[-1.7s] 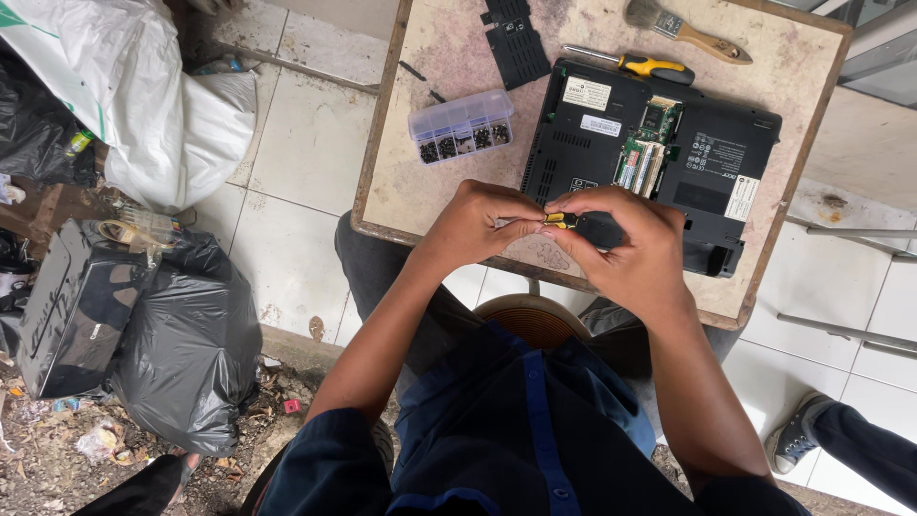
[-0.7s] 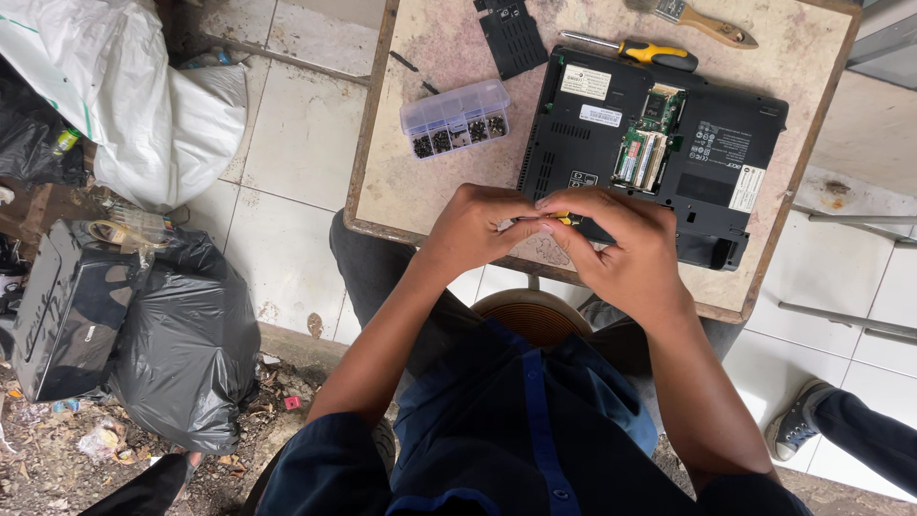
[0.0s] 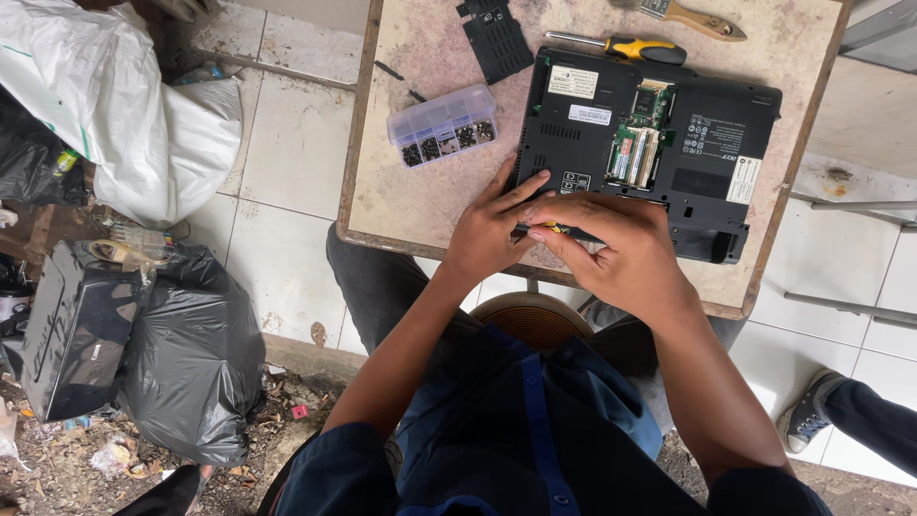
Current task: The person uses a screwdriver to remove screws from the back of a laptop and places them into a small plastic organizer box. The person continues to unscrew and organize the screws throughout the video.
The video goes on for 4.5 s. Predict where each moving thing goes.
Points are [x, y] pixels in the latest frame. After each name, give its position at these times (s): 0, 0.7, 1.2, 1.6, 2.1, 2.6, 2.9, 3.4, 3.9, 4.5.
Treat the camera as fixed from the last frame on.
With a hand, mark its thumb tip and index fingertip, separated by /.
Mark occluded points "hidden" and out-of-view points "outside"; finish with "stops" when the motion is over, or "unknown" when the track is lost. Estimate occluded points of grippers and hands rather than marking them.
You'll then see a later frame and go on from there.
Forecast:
small yellow and black screwdriver: [556, 228] [568, 197] [560, 190] [554, 188] [547, 194] [554, 186] [565, 174] [556, 211] [557, 205] [556, 194]
left hand: [546, 227]/[554, 195] [549, 211]/[555, 174] [536, 203]/[556, 193] [538, 195]/[549, 190] [540, 200]/[538, 197] [547, 194]/[537, 196] [548, 190]/[547, 187] [543, 208]/[557, 201] [531, 203]/[552, 204] [532, 200]/[550, 196]
right hand: [538, 225]/[529, 218] [554, 194]/[546, 184] [552, 192]/[547, 178] [546, 196]/[575, 173] [534, 223]/[541, 181] [533, 196]/[542, 184] [539, 183]/[551, 173] [536, 205]/[549, 206] [536, 202]/[540, 197] [544, 194]/[555, 180]

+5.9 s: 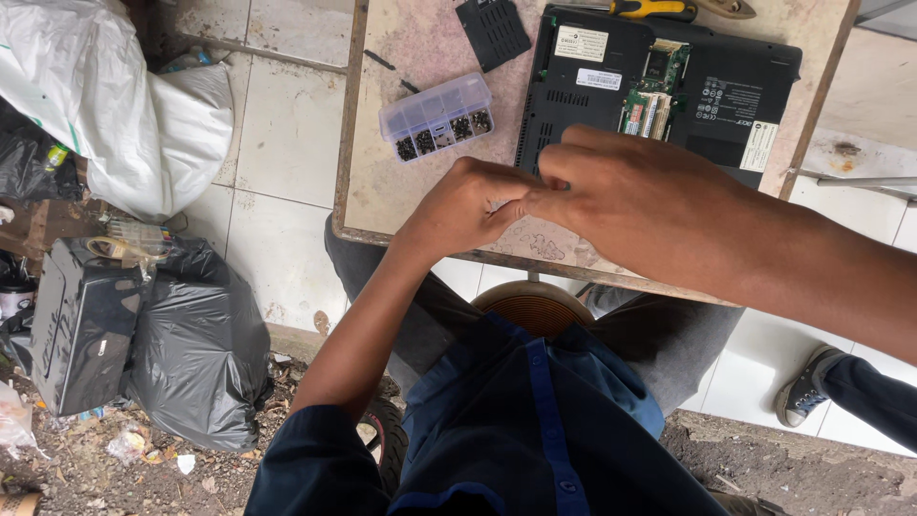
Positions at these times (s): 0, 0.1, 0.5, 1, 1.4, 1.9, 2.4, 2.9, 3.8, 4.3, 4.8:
left hand: [544, 202]/[547, 206] [538, 201]/[539, 204] [541, 187]/[519, 203] [543, 199]/[548, 200] [547, 195]/[539, 197] [546, 198]/[523, 201] [539, 196]/[537, 200] [548, 198]/[557, 193] [543, 200]/[534, 207] [548, 196]/[547, 197] [553, 203]/[559, 196]
right hand: [600, 194]/[547, 216] [547, 250]/[527, 185] [550, 234]/[535, 179] [538, 230]/[517, 164] [534, 229]/[528, 178] [525, 220]/[542, 182] [535, 241]/[531, 189] [541, 211]/[549, 173] [537, 236]/[540, 192] [590, 195]/[583, 210] [571, 201]/[591, 215]

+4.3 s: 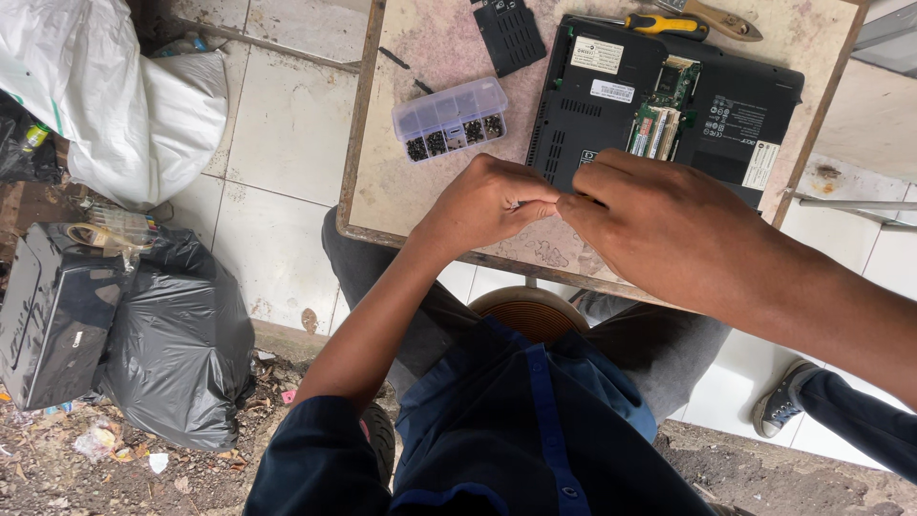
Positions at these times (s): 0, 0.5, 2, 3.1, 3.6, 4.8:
left hand: [563, 206]/[561, 207] [568, 213]/[574, 206] [560, 204]/[548, 209] [553, 199]/[546, 211] [542, 207]/[530, 223] [540, 205]/[539, 210]
right hand: [606, 207]/[599, 222] [589, 212]/[609, 226] [571, 204]/[596, 215] [556, 207]/[552, 189] [550, 218]/[547, 192] [569, 229]/[537, 196]

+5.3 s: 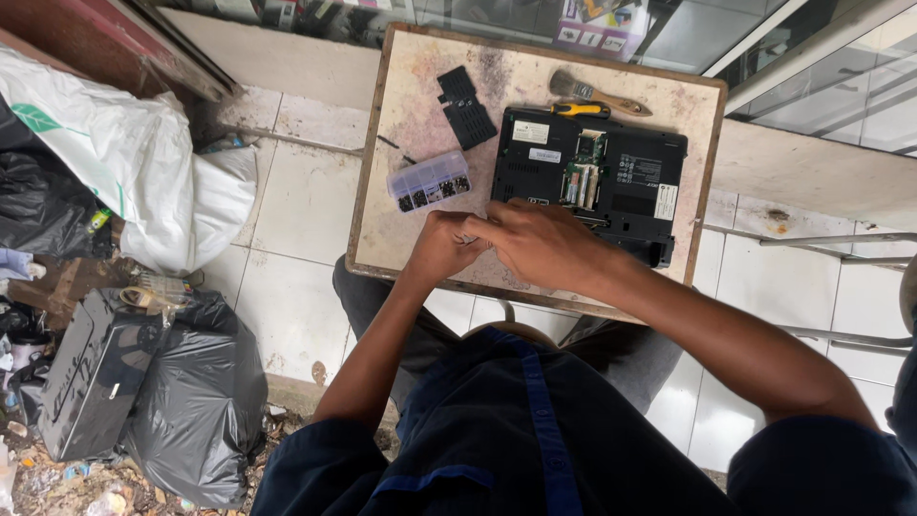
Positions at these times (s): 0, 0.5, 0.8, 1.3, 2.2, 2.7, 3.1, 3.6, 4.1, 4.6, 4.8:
small yellow and black screwdriver: hidden hidden hidden hidden hidden hidden [511, 230] [488, 203] [494, 179] [481, 189] [484, 191]
black laptop: [587, 183] [587, 183] [587, 183] [587, 183] [587, 183] [587, 183] [588, 180] [574, 170] [573, 162] stops
left hand: [487, 232]/[490, 241] [499, 234]/[504, 241] [499, 229]/[503, 234] [493, 233]/[491, 238] [490, 225]/[484, 233] [505, 227]/[515, 224] [508, 225]/[528, 203] [488, 201]/[504, 178] [496, 194]/[508, 181] [485, 209]/[487, 200] [482, 204]/[490, 197]
right hand: [495, 242]/[471, 226] [493, 234]/[482, 207] [501, 225]/[487, 204] [502, 235]/[482, 215] [496, 226]/[478, 225] [498, 223]/[505, 216] [600, 149]/[618, 119] [626, 165]/[672, 154] [558, 163]/[567, 124] [477, 198]/[470, 181] [478, 198]/[471, 181]

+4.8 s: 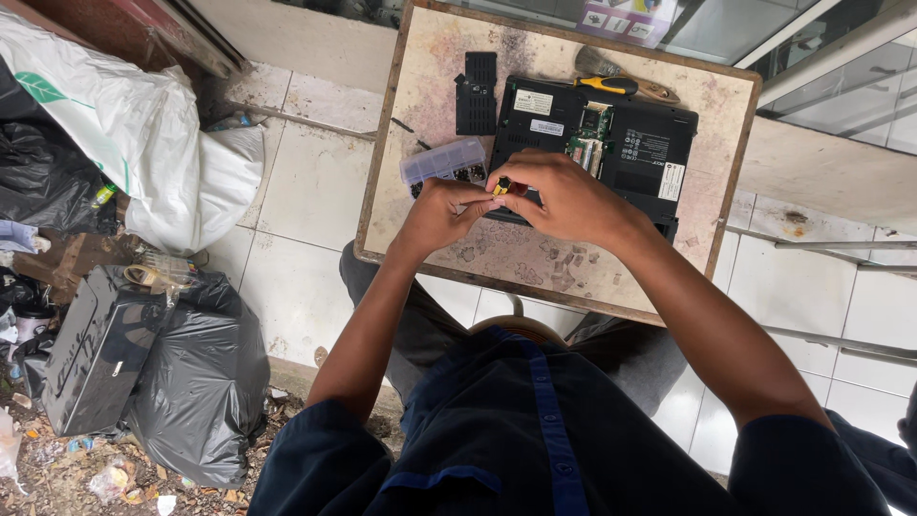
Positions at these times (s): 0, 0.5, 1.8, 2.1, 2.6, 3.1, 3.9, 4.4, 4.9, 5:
small yellow and black screwdriver: [500, 188] hidden hidden [483, 202] hidden hidden hidden hidden [501, 199] [500, 199]
left hand: [497, 201]/[506, 194] [496, 201]/[499, 204] [491, 196]/[488, 205] [477, 200]/[471, 219] [477, 200]/[458, 221] [479, 204]/[468, 223] [491, 199]/[489, 210] [476, 206]/[479, 217] [485, 207]/[495, 209] [487, 208]/[494, 209]
right hand: [495, 196]/[487, 178] [488, 203]/[489, 203] [481, 206]/[461, 169] [474, 204]/[479, 196] [493, 204]/[478, 183] [490, 202]/[462, 171] [496, 190]/[486, 170] [483, 195]/[486, 193] [502, 200]/[498, 203] [508, 196]/[495, 200]

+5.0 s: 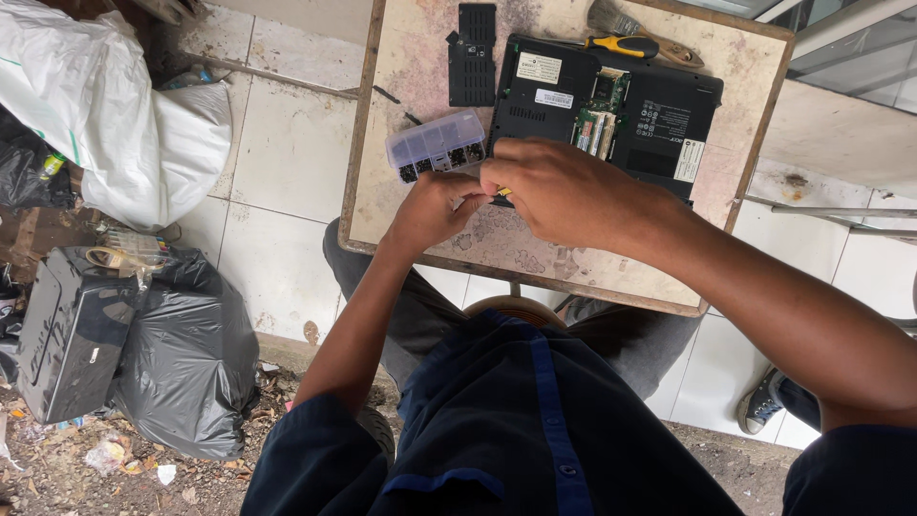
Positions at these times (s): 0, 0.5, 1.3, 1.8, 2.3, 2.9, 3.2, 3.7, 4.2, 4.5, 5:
small yellow and black screwdriver: [503, 191] hidden hidden hidden [576, 160] [563, 180] [552, 179] hidden hidden hidden [506, 172]
left hand: [486, 196]/[494, 197] [477, 198]/[481, 207] [480, 195]/[474, 212] [482, 195]/[488, 198] [488, 207]/[482, 170] [483, 210]/[480, 205] [481, 210]/[479, 204] [476, 210]/[482, 209] [466, 210]/[477, 203] [480, 203]/[493, 190] [492, 196]/[503, 180]
right hand: [515, 194]/[500, 198] [478, 161]/[477, 200] [482, 165]/[475, 209] [492, 145]/[489, 191] [613, 110]/[598, 146] [596, 146]/[588, 172] [580, 150]/[576, 174] [517, 203]/[526, 224] [471, 196]/[478, 223] [463, 158]/[472, 189] [502, 172]/[490, 148]

